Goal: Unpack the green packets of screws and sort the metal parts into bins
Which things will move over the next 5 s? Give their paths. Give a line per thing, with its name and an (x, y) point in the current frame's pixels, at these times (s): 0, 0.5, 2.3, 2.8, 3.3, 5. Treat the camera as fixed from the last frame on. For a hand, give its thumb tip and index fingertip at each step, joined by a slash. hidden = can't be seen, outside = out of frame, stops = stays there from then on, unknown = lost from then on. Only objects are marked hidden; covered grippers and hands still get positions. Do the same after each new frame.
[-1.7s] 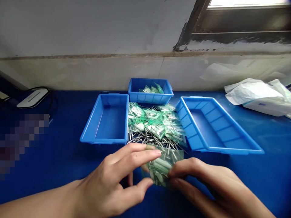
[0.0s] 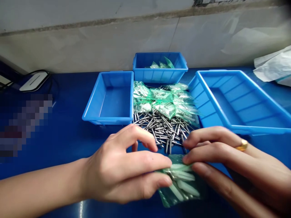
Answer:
green packet of screws and wall plugs: (180, 180) (175, 164) (170, 154) (166, 167) (169, 163) (180, 179)
left hand: (189, 180)/(180, 149) (170, 159)/(170, 159) (167, 170)/(186, 164) (174, 182)/(184, 159) (171, 166)/(160, 171) (166, 189)/(188, 189)
right hand: (172, 172)/(170, 157) (165, 178)/(165, 160) unknown

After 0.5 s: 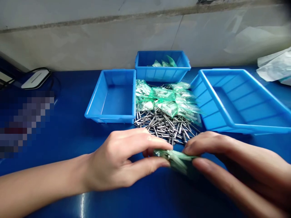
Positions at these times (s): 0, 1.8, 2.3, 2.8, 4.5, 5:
green packet of screws and wall plugs: (177, 162) (172, 152) (168, 164) (171, 160) (184, 176) (182, 163)
left hand: (173, 157)/(173, 157) (170, 167)/(189, 162) (176, 180)/(187, 156) (174, 163)/(162, 168) (169, 186)/(192, 186) (155, 167)/(167, 176)

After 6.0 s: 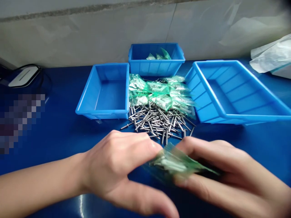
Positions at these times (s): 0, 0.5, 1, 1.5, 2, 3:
green packet of screws and wall plugs: (177, 165) (170, 153) (177, 152) (174, 160) (174, 159) (180, 158)
left hand: (177, 182)/(151, 176) (153, 154)/(160, 160) (161, 153)/(163, 150) (157, 158)/(173, 142) (160, 160)/(195, 129) (162, 164)/(171, 168)
right hand: (155, 179)/(168, 185) (176, 168)/(158, 168) (156, 178)/(161, 167) (164, 171)/(151, 139) (159, 173)/(159, 148) (184, 159)/(182, 161)

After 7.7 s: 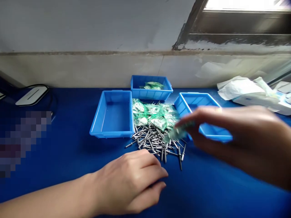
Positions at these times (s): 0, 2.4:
left hand: (167, 180)/(166, 179) (138, 135)/(138, 144)

